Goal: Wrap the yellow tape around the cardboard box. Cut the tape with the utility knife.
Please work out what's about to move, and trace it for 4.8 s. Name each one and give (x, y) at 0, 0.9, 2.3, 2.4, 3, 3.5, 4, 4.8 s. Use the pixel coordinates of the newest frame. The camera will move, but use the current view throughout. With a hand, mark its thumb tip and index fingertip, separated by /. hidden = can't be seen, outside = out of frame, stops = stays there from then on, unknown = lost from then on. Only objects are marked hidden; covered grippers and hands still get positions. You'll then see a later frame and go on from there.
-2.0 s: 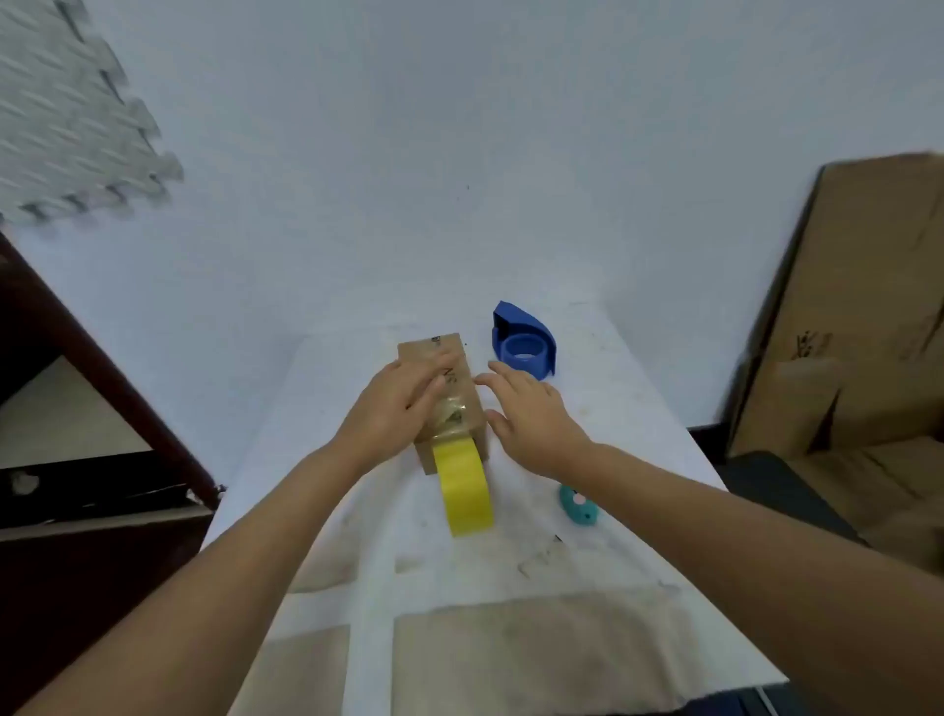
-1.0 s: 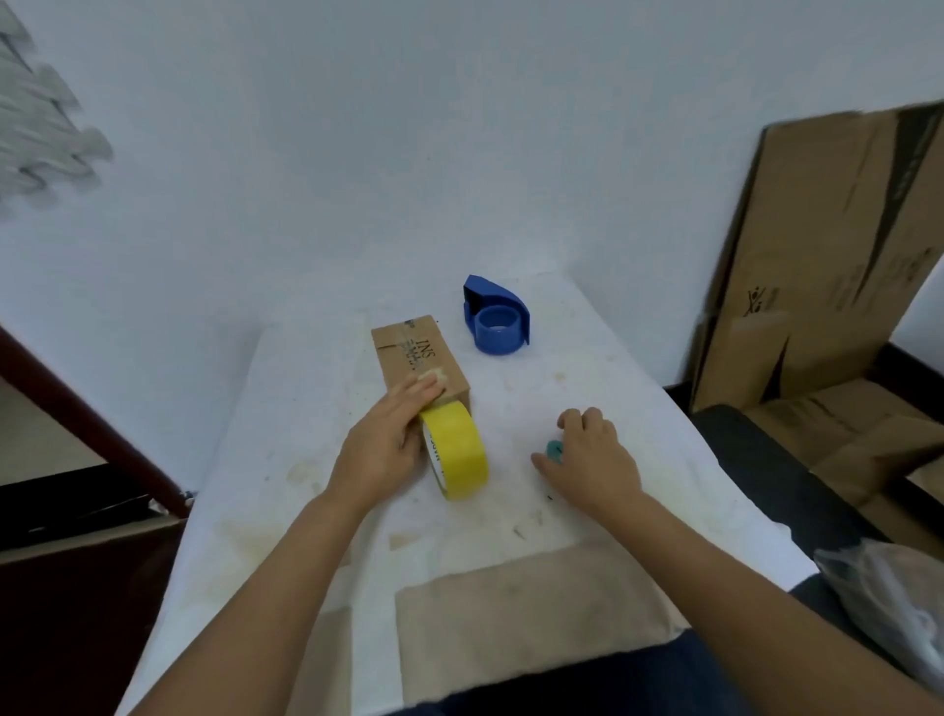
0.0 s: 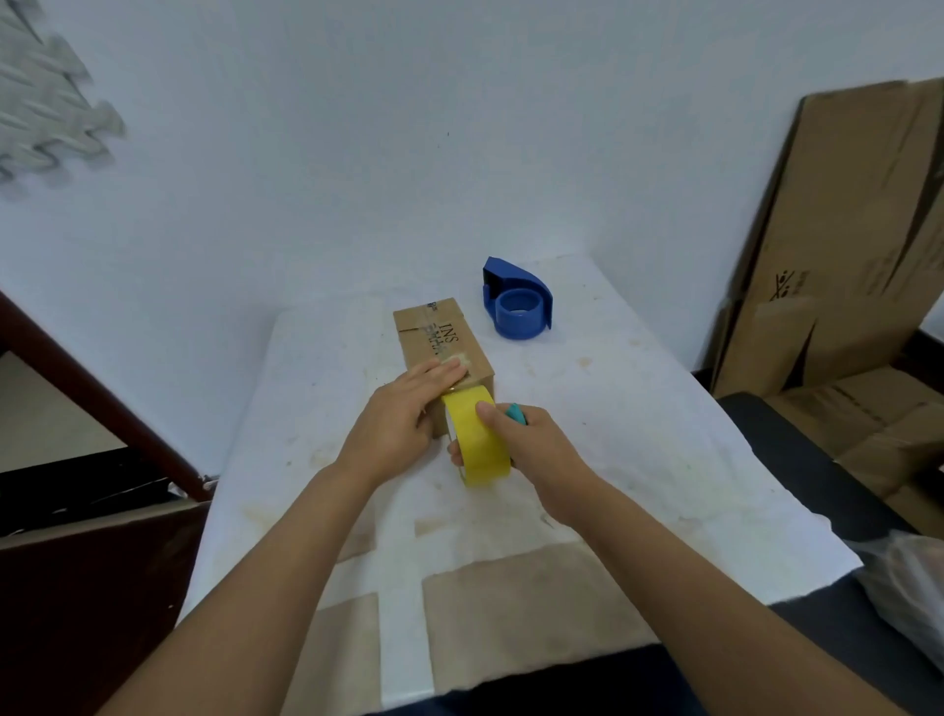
yellow tape roll: (476, 435) (481, 464) (477, 459) (477, 456) (477, 454) (477, 454) (483, 451) (477, 464)
small teal utility knife: (515, 416) (515, 430) (513, 418) (525, 412) (534, 412) (522, 359) (471, 350) (463, 372)
left hand: (417, 413)/(459, 361) (404, 413)/(459, 362) (469, 391)/(462, 376) (470, 392)/(462, 377) (462, 389)/(463, 372) (441, 390)/(442, 350) (476, 398)/(483, 418) (478, 407)/(487, 420)
right hand: (478, 402)/(465, 421) (468, 416)/(468, 439) (469, 407)/(470, 436) (485, 392)/(484, 428) (530, 411)/(516, 406) (522, 354)/(509, 359) (465, 346)/(468, 357) (455, 367)/(459, 362)

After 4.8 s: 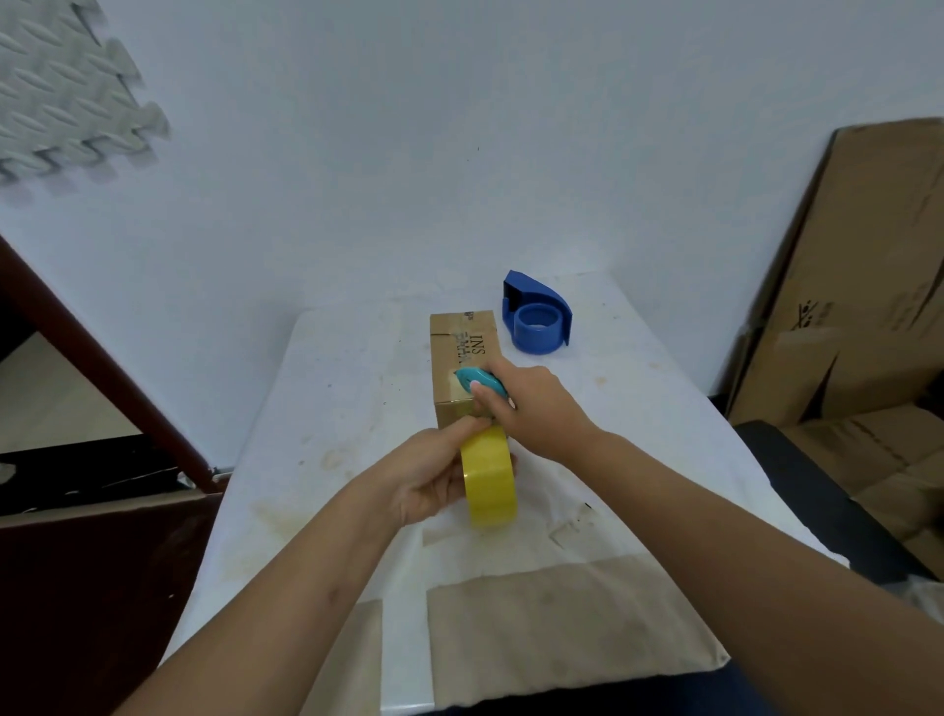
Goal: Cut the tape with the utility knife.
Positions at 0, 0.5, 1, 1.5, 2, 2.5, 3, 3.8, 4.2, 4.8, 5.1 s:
yellow tape roll: (488, 477) (480, 492) (474, 493) (477, 517) (484, 516) (481, 518) (484, 518) (485, 518) (482, 516) (473, 536) (466, 511)
small teal utility knife: (481, 384) (482, 387) (481, 384) (483, 386) (485, 392) (483, 416) (477, 425) (469, 434) (489, 426) (491, 423) (508, 373)
left hand: (493, 420)/(501, 433) (496, 434)/(495, 446) (495, 435)/(493, 436) (490, 460)/(498, 465) (488, 457)/(497, 458) (486, 460)/(496, 466) (488, 458)/(497, 462) (489, 462)/(496, 461) (484, 460)/(495, 465) (501, 472)/(510, 485) (488, 448)/(494, 449)
right hand: (473, 378)/(476, 373) (474, 381)/(477, 373) (476, 381)/(477, 373) (478, 380)/(479, 376) (473, 390)/(481, 394) (473, 416)/(494, 415) (468, 426)/(490, 418) (460, 426)/(462, 409) (500, 418)/(496, 407) (487, 423)/(505, 422) (499, 364)/(497, 380)

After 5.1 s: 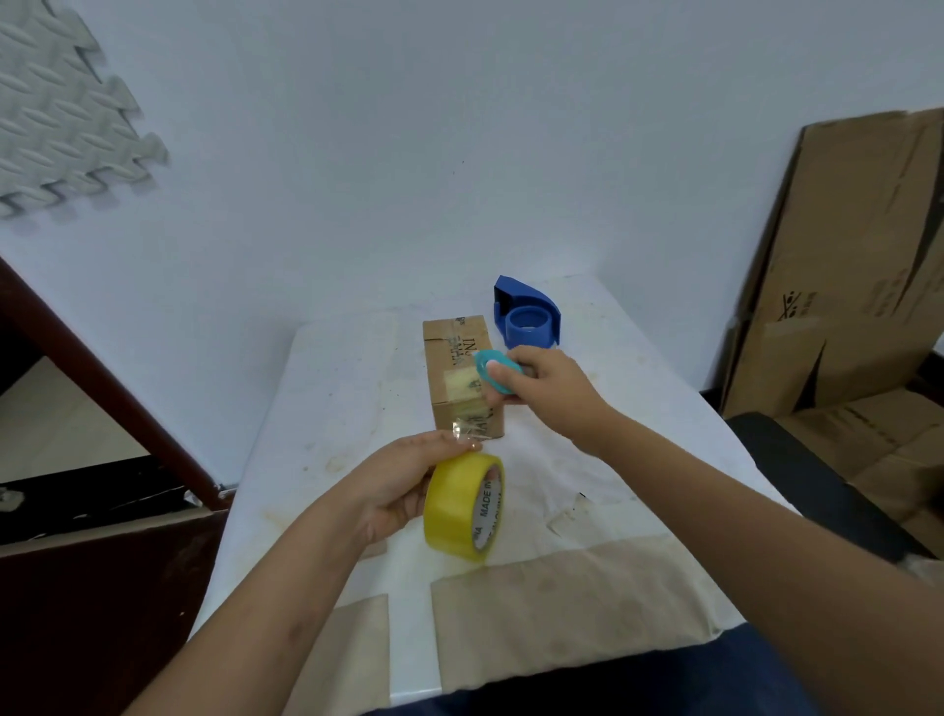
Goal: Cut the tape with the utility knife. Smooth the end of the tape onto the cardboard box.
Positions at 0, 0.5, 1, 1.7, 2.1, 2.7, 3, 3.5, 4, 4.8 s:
yellow tape roll: (465, 505) (563, 448) (609, 426) (635, 418) stops
small teal utility knife: (499, 371) (622, 391) (658, 388) (611, 398) (576, 392) (502, 381) (508, 381) (502, 384) (503, 386) (601, 365)
left hand: (482, 442)/(488, 444) (566, 405)/(580, 398) (591, 393)/(598, 382) (502, 366)/(516, 354) (427, 367)/(450, 365) (456, 401)/(460, 394) (475, 404)/(454, 395) (488, 408)/(460, 388) (475, 436)/(465, 382) (515, 357)/(520, 352)
right hand: (489, 363)/(489, 379) (613, 390)/(608, 383) (616, 378)/(612, 375) (616, 395)/(611, 389) (560, 385)/(553, 373) (469, 388)/(480, 381) (480, 383)/(483, 381) (477, 382)/(486, 387) (478, 382)/(489, 389) (588, 368)/(574, 363)

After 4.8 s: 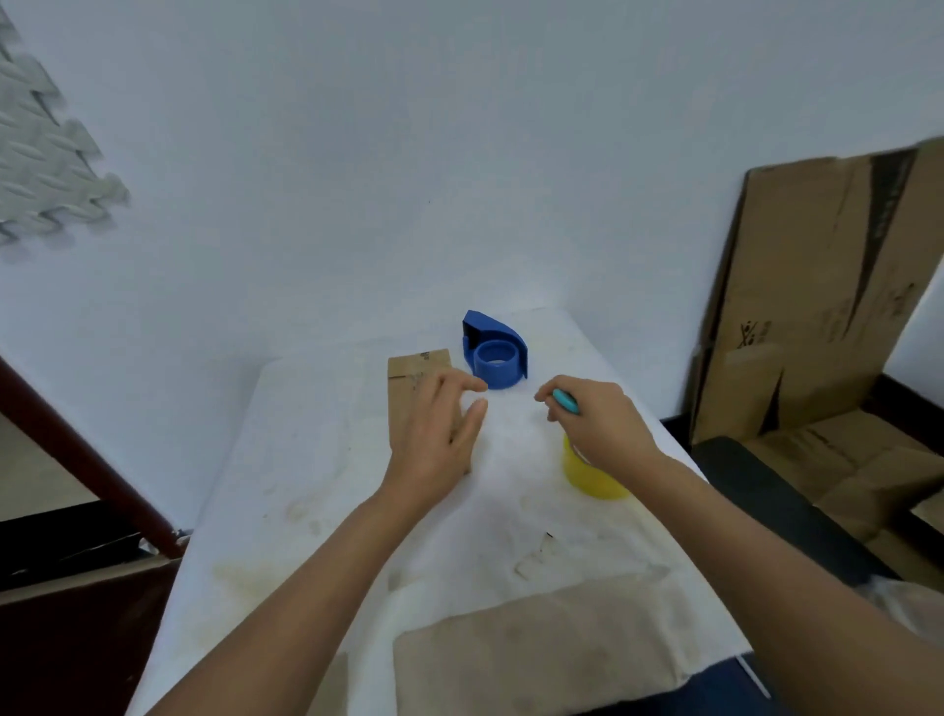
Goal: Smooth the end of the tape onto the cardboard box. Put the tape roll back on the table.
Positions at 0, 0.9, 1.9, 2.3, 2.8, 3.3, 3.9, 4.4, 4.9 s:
yellow tape roll: (599, 464) (603, 457) (548, 486) (547, 499) (542, 507) (546, 506) (549, 503) (548, 501) (542, 498)
small teal utility knife: (565, 402) (608, 458) (586, 458) (583, 462) (579, 461) (591, 440) (591, 440) (584, 436) (584, 436)
left hand: (477, 397)/(483, 391) (554, 467)/(559, 450) (537, 435)/(539, 436) (539, 449)/(541, 452) (535, 441)/(536, 442) (534, 445)/(521, 419) (525, 454)/(531, 435) (523, 449)/(532, 427) (521, 445)/(529, 428)
right hand: (552, 405)/(538, 401) (613, 466)/(593, 451) (547, 448)/(549, 440) (543, 455)/(546, 442) (541, 449)/(542, 442) (552, 435)/(553, 425) (555, 437)/(545, 432) (550, 434)/(540, 424) (553, 434)/(542, 425)

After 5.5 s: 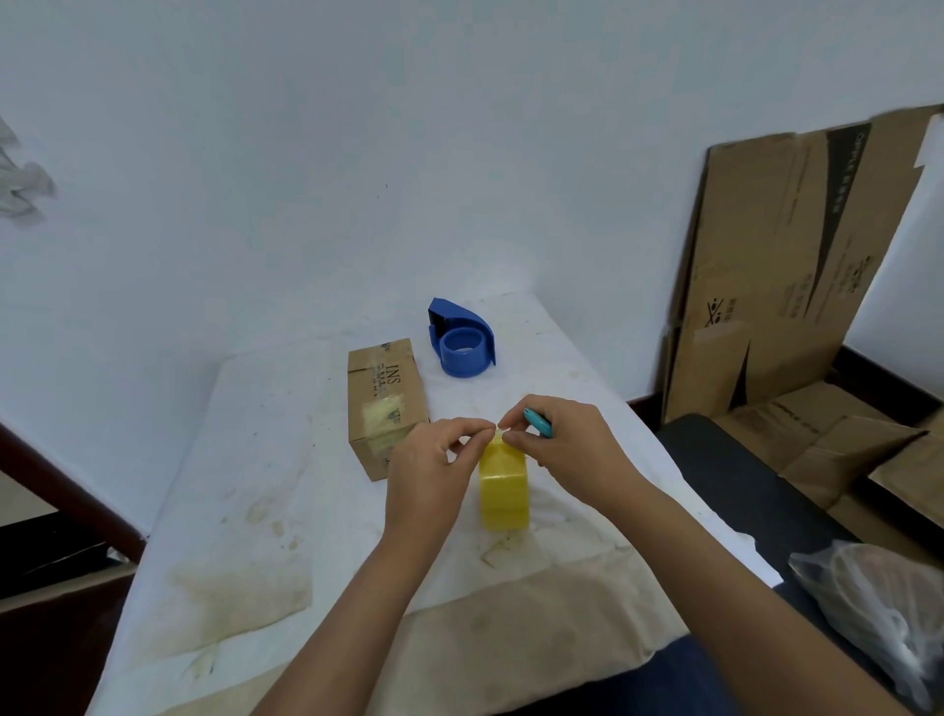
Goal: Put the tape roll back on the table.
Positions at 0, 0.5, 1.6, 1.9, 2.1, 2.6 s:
yellow tape roll: (504, 484) (509, 485) (527, 485) (561, 430) (553, 426) (550, 431)
left hand: (485, 424)/(494, 420) (488, 422)/(497, 423) (493, 457)/(501, 453) (462, 433)/(478, 428) (454, 433)/(474, 432) (444, 442)/(463, 440)
right hand: (505, 426)/(502, 422) (503, 422)/(508, 422) (508, 435)/(519, 428) (543, 425)/(533, 402) (518, 438)/(511, 410) (531, 425)/(530, 396)

